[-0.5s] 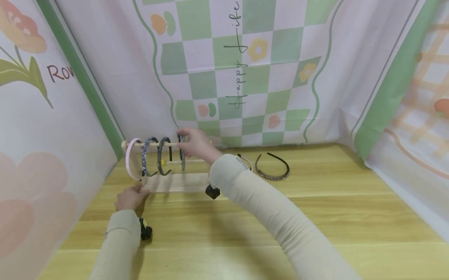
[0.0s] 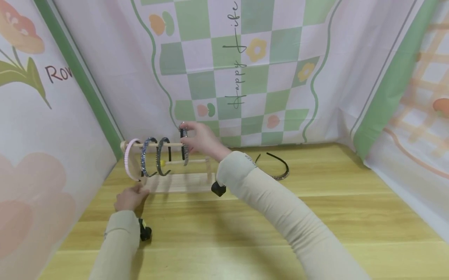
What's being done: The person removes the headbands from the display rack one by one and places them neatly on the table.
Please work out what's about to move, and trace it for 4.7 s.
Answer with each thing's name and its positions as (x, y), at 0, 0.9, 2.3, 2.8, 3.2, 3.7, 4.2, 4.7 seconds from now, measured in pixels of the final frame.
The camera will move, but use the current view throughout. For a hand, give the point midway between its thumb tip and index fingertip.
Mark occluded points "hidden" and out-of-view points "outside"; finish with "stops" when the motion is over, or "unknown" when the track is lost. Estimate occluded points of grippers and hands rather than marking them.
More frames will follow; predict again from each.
silver rhinestone toothed headband: (184, 145) (207, 131) (261, 127) (278, 128) (291, 131) (306, 140) (312, 151) (314, 157)
right hand: (189, 134) (214, 122) (273, 117) (291, 117) (303, 121) (318, 131) (327, 142) (331, 152)

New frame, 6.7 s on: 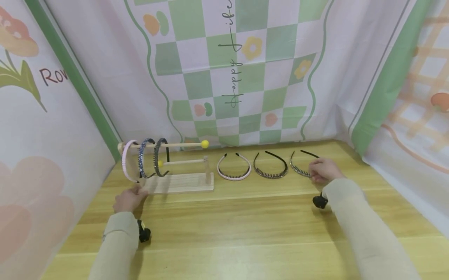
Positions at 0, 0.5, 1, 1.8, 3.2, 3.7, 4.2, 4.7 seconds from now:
right hand: (319, 167) (309, 150) (290, 139) (257, 125) (200, 126) (182, 131) (168, 138) (161, 147)

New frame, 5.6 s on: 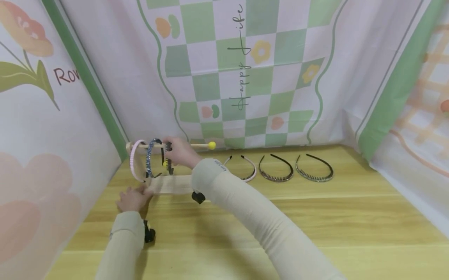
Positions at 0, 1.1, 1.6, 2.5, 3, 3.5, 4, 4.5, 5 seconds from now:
black toothed headband: (168, 158) (183, 148) (192, 144) (216, 141) (227, 143) (237, 155) (241, 169) (244, 183) (248, 193)
right hand: (173, 148) (189, 135) (201, 133) (230, 130) (242, 133) (252, 145) (256, 161) (260, 177) (270, 191)

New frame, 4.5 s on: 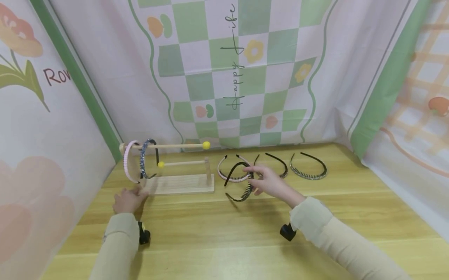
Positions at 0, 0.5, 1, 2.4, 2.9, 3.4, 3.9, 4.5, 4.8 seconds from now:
black toothed headband: (239, 182) (242, 192) (243, 207) stops
right hand: (255, 176) (264, 190) (268, 213) (257, 222) (256, 220) (254, 203) (243, 177) (224, 153) (213, 147)

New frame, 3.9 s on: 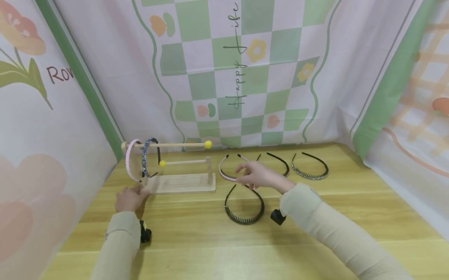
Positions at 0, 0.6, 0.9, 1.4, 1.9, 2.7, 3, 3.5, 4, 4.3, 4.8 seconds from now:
blue rhinestone toothed headband: (150, 157) (150, 157) (150, 157) (150, 157) (150, 157) (150, 157) (147, 158) (148, 158) (151, 159) (152, 156) (158, 151)
right hand: (245, 177) (226, 153) (214, 146) (195, 134) (174, 135) (157, 148) (152, 153) (150, 155) (153, 155) (155, 152) (162, 145)

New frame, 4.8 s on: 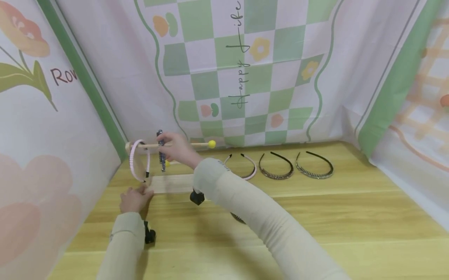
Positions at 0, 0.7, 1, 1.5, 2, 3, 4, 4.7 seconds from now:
blue rhinestone toothed headband: (161, 151) (169, 144) (176, 141) (190, 134) (207, 131) (242, 137) (269, 161) (283, 177)
right hand: (166, 145) (176, 137) (185, 134) (201, 127) (220, 125) (257, 130) (285, 156) (299, 175)

